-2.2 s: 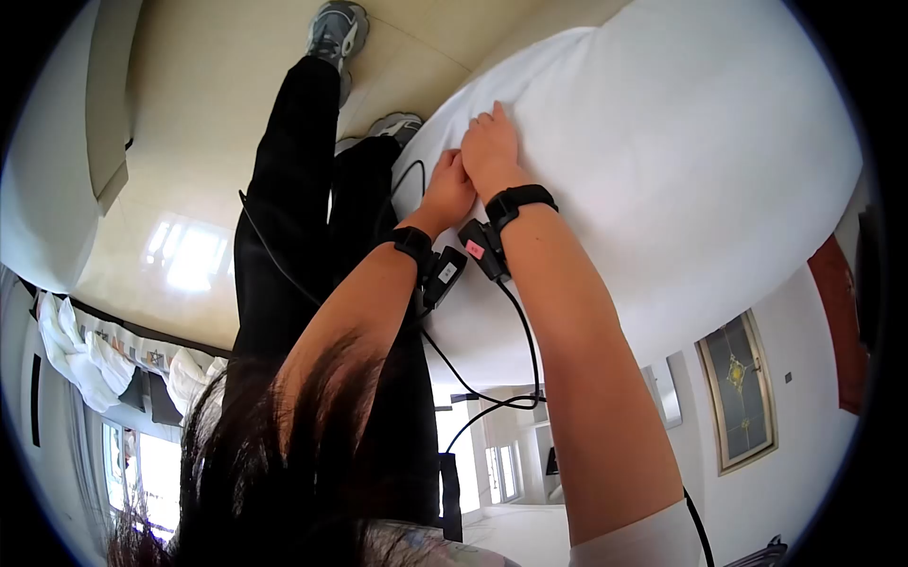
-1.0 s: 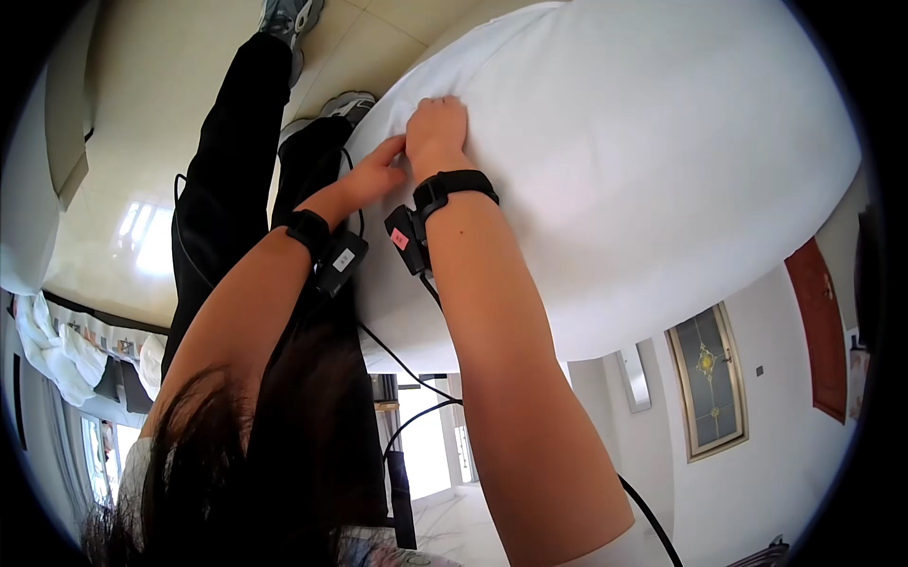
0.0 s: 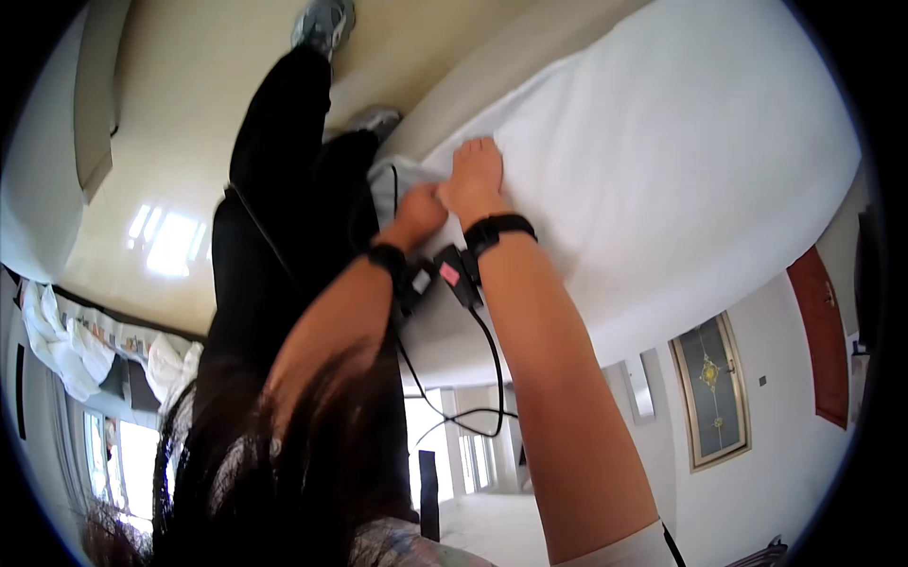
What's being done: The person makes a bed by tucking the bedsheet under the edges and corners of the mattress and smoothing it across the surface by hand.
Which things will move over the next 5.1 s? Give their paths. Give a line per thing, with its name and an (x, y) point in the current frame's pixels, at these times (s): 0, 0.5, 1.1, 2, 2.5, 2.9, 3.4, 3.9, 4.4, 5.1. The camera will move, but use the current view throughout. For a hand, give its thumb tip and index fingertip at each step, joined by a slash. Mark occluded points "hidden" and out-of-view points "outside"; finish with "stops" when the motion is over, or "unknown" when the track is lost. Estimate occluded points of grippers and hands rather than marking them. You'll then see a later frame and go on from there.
white bedsheet: (653, 198) (653, 169) (649, 182) (653, 229) (681, 231) (721, 152) (721, 152) (721, 152) (806, 101) (772, 100)
left hand: (452, 197)/(450, 194) (437, 203)/(434, 202) (447, 211)/(443, 200) (420, 190)/(419, 173) (377, 224)/(398, 200) (308, 245)/(324, 227) (92, 191)/(104, 179) outside (639, 84)/(629, 71) (579, 92)/(574, 86)
right hand: (447, 183)/(465, 156) (468, 146)/(473, 136) (451, 146)/(455, 142) (480, 153)/(481, 144) (556, 106)/(570, 81) (395, 269)/(399, 258) (475, 529)/(475, 511) (785, 292)/(824, 228) (675, 31)/(658, 15) (619, 45)/(598, 31)

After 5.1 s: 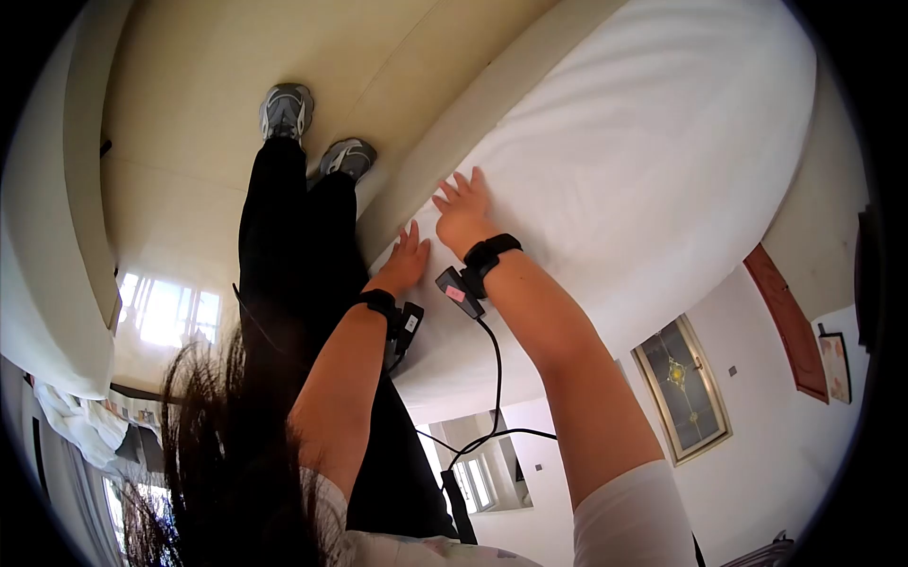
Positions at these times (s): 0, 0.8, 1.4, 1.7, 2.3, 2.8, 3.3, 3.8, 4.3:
white bedsheet: (617, 198) (671, 191) (607, 156) (607, 156) (607, 156) (775, 79) hidden (795, 67) (746, 82)
left hand: (427, 252)/(429, 240) (364, 215)/(363, 195) unknown
right hand: (446, 218)/(438, 197) (461, 173)/(460, 161) (574, 526)/(567, 498) (708, 366)/(694, 334) (769, 85)/(752, 74) outside unknown

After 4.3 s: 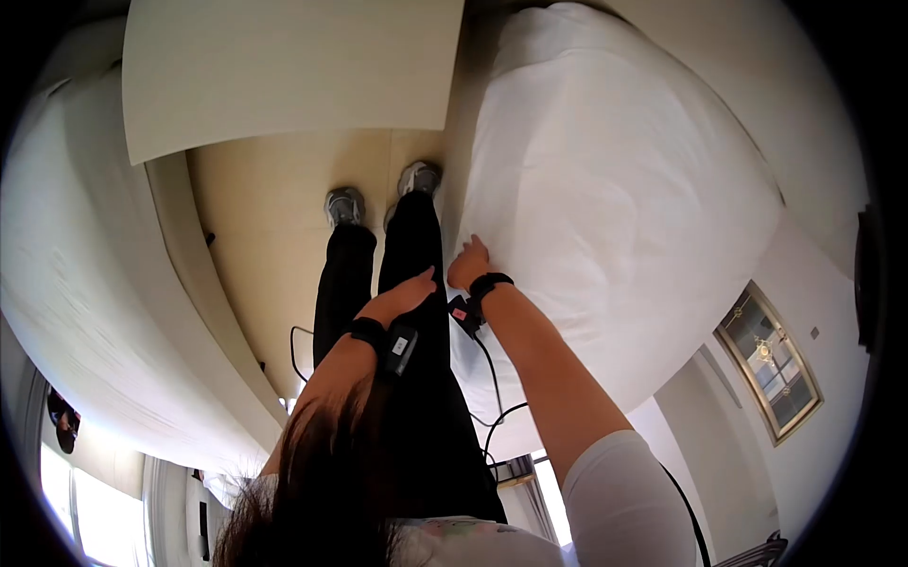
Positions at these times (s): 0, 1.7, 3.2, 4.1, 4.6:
white bedsheet: (603, 220) (537, 347) (515, 356) (534, 357) (525, 365)
left hand: (435, 284)/(434, 268) (392, 376)/(394, 365) (426, 381)/(423, 376) (428, 391)/(426, 389) (435, 382)/(431, 379)
right hand: (460, 266)/(460, 244) (434, 403)/(437, 393) (427, 392)/(426, 383) (436, 406)/(438, 401) (432, 411)/(432, 409)

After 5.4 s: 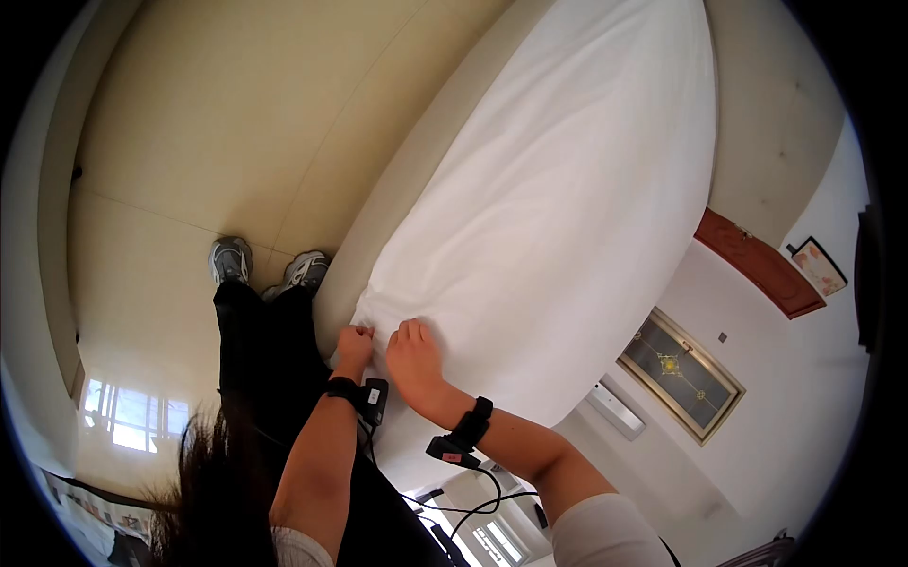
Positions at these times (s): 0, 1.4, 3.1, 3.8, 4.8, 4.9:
white bedsheet: (553, 241) (567, 260) (551, 202) (551, 202) (681, 102) (674, 104)
left hand: (372, 326)/(365, 335) (390, 360)/(394, 350) (189, 345)/(205, 327) unknown
right hand: (400, 348)/(404, 338) (398, 356)/(399, 348) (457, 483)/(441, 476) (647, 193)/(630, 188) (665, 115)/(672, 128) (636, 155)/(640, 179)

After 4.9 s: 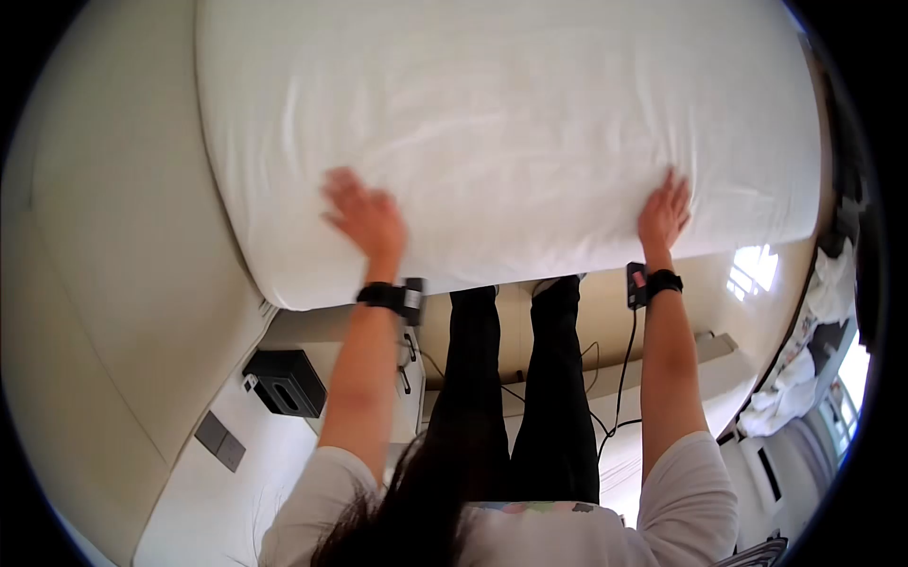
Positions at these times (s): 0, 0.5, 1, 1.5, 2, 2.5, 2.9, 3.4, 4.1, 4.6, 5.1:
white bedsheet: (504, 135) (531, 104) (654, 92) (698, 103) (665, 91) (750, 106) (806, 121) (793, 171) (783, 184) (784, 149) (748, 130)
left hand: (384, 197)/(349, 173) (586, 306)/(588, 299) (664, 169)/(657, 138) (687, 185)/(678, 163) (667, 184)/(660, 159) (749, 178)/(746, 156) (816, 247)/(816, 235) (787, 243)/(773, 233) (773, 230)/(762, 223) (770, 258)/(757, 252) (766, 274)/(762, 265)
right hand: (652, 192)/(668, 173) (530, 190)/(518, 162) (759, 212)/(772, 202) (775, 226)/(784, 219) (737, 205)/(742, 182) (809, 221)/(815, 200) (829, 213)/(823, 212) (823, 220)/(818, 220) (812, 224)/(813, 228) (817, 233)/(815, 234) (761, 256)/(754, 255)

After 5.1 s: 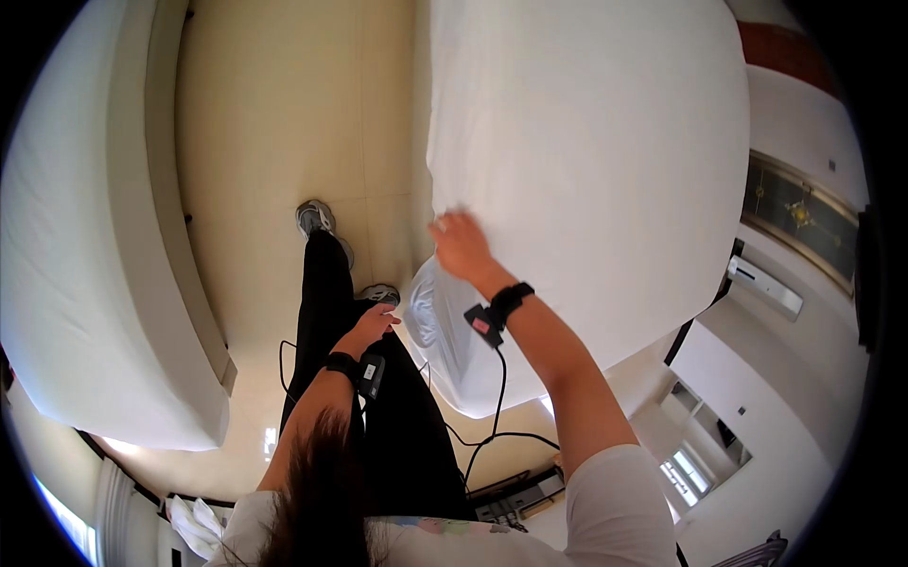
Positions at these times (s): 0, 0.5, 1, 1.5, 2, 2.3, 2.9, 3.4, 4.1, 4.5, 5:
white bedsheet: (582, 177) (576, 151) (573, 166) (562, 161) (564, 145) (566, 133) (570, 133) (561, 128) (568, 131) (567, 108) (551, 135)
left hand: (390, 314)/(394, 307) (365, 274)/(369, 266) (416, 292)/(416, 283) (413, 285)/(415, 276) (434, 268)/(442, 263) (445, 271)/(453, 277) (451, 275)/(458, 282) (455, 279)/(456, 289) (454, 282)/(457, 289) (451, 275)/(453, 282) (425, 285)/(423, 286)
right hand: (441, 243)/(435, 230) (429, 328)/(434, 325) (422, 268)/(423, 260) (428, 264)/(430, 257) (437, 269)/(444, 266) (437, 263)/(443, 261) (431, 267)/(439, 259) (428, 220)/(435, 217) (441, 208)/(447, 197) (397, 212)/(398, 209) (430, 223)/(419, 199)

